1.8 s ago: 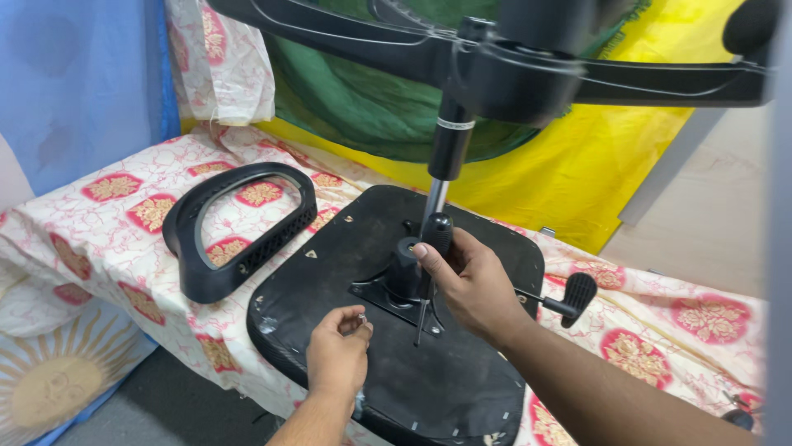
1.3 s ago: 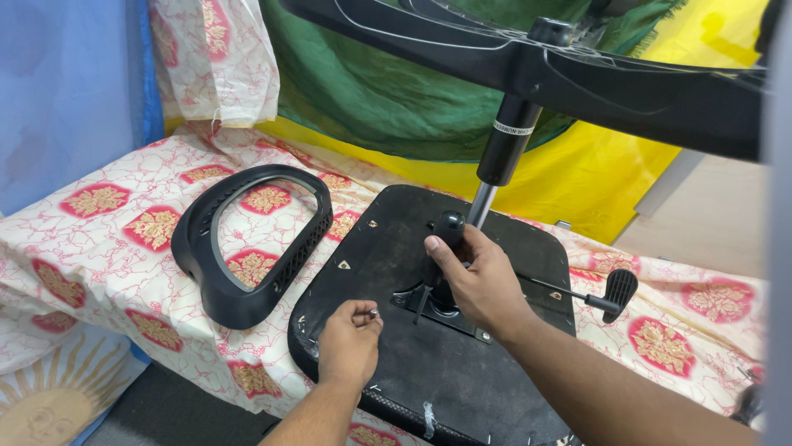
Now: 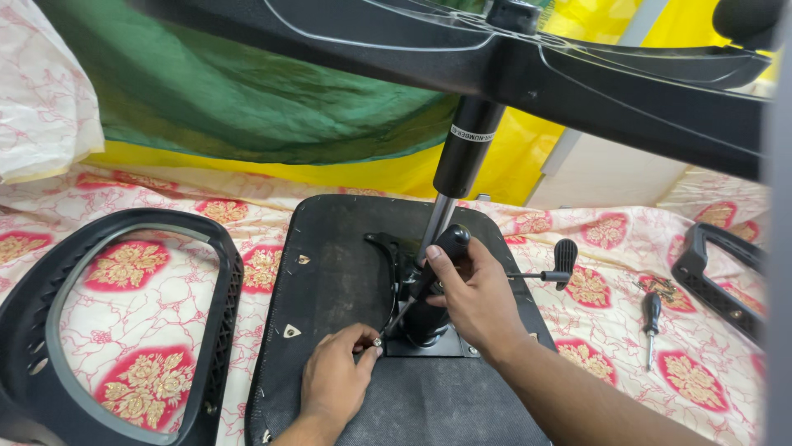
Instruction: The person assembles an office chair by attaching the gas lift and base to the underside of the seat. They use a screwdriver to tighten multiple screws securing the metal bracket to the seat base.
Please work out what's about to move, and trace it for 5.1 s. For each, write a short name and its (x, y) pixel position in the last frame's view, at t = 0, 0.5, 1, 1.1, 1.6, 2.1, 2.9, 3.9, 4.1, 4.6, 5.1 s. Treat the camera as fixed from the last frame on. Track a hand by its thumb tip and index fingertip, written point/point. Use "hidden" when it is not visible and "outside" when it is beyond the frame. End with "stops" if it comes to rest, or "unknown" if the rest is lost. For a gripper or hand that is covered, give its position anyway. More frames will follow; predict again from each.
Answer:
large black-handled screwdriver: (428, 275) (428, 276) (425, 275) (424, 274) (405, 271) (390, 276) (394, 275) (387, 278) (389, 276) (385, 280) (381, 294)
right hand: (431, 251)/(430, 253) (437, 254)/(433, 248) (435, 261)/(432, 246) (432, 261)/(432, 247) (403, 267)/(407, 250) (380, 281)/(383, 215) (383, 273)/(383, 216) (385, 258)/(378, 222) (375, 259)/(381, 222) (378, 267)/(376, 221) (380, 281)/(356, 236)

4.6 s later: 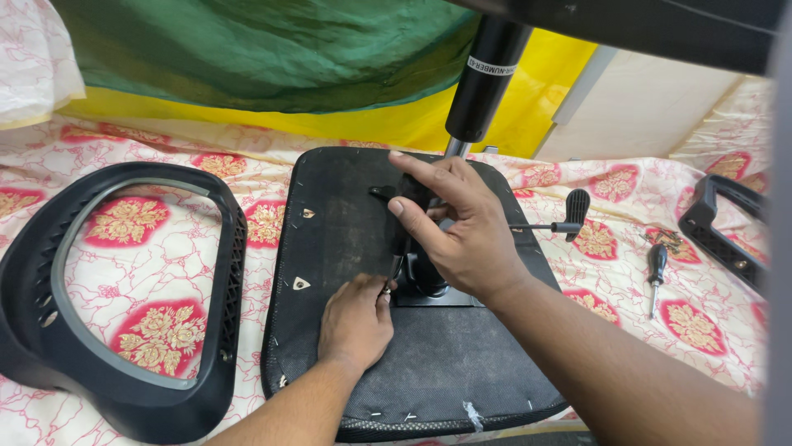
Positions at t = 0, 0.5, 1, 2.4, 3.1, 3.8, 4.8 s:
large black-handled screwdriver: (403, 223) (401, 235) (392, 241) (421, 230) (417, 228) (406, 228) (410, 222)
small silver screw: (386, 291) (387, 294) (388, 294) hidden hidden hidden (397, 303)
left hand: (385, 294)/(387, 285) (385, 299)/(374, 291) (387, 297)/(376, 293) (387, 305)/(375, 285) (388, 305)/(375, 285) (390, 254)/(384, 242) (427, 237)/(392, 185)
right hand: (396, 209)/(394, 160) (400, 222)/(375, 173) (387, 222)/(366, 177) (410, 203)/(401, 168) (407, 202)/(398, 165) (404, 208)/(398, 164) (432, 206)/(408, 158)

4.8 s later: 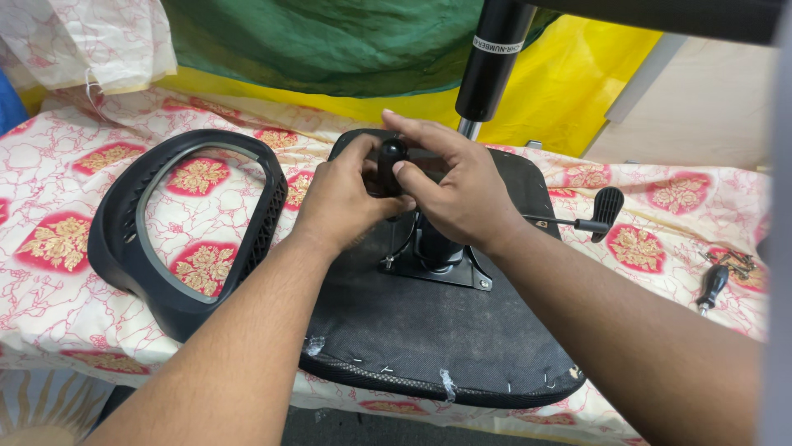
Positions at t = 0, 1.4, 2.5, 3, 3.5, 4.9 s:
left hand: (411, 204)/(386, 155) (410, 211)/(400, 164) (414, 211)/(396, 163) (408, 200)/(391, 168) (416, 205)/(391, 169) (409, 204)/(388, 150)
right hand: (402, 169)/(385, 125) (385, 165)/(381, 149) (389, 162)/(385, 139) (395, 157)/(387, 131) (378, 172)/(378, 140) (397, 157)/(380, 136)

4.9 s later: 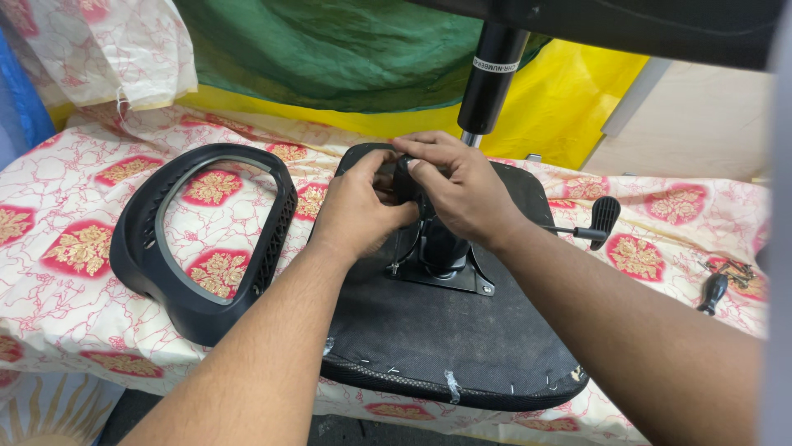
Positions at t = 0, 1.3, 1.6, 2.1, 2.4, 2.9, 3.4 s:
right hand: (409, 164)/(393, 146) (394, 176)/(389, 148) (387, 181)/(384, 158) (408, 172)/(393, 149) (397, 179)/(400, 154) (408, 178)/(390, 156) (389, 185)/(401, 162)

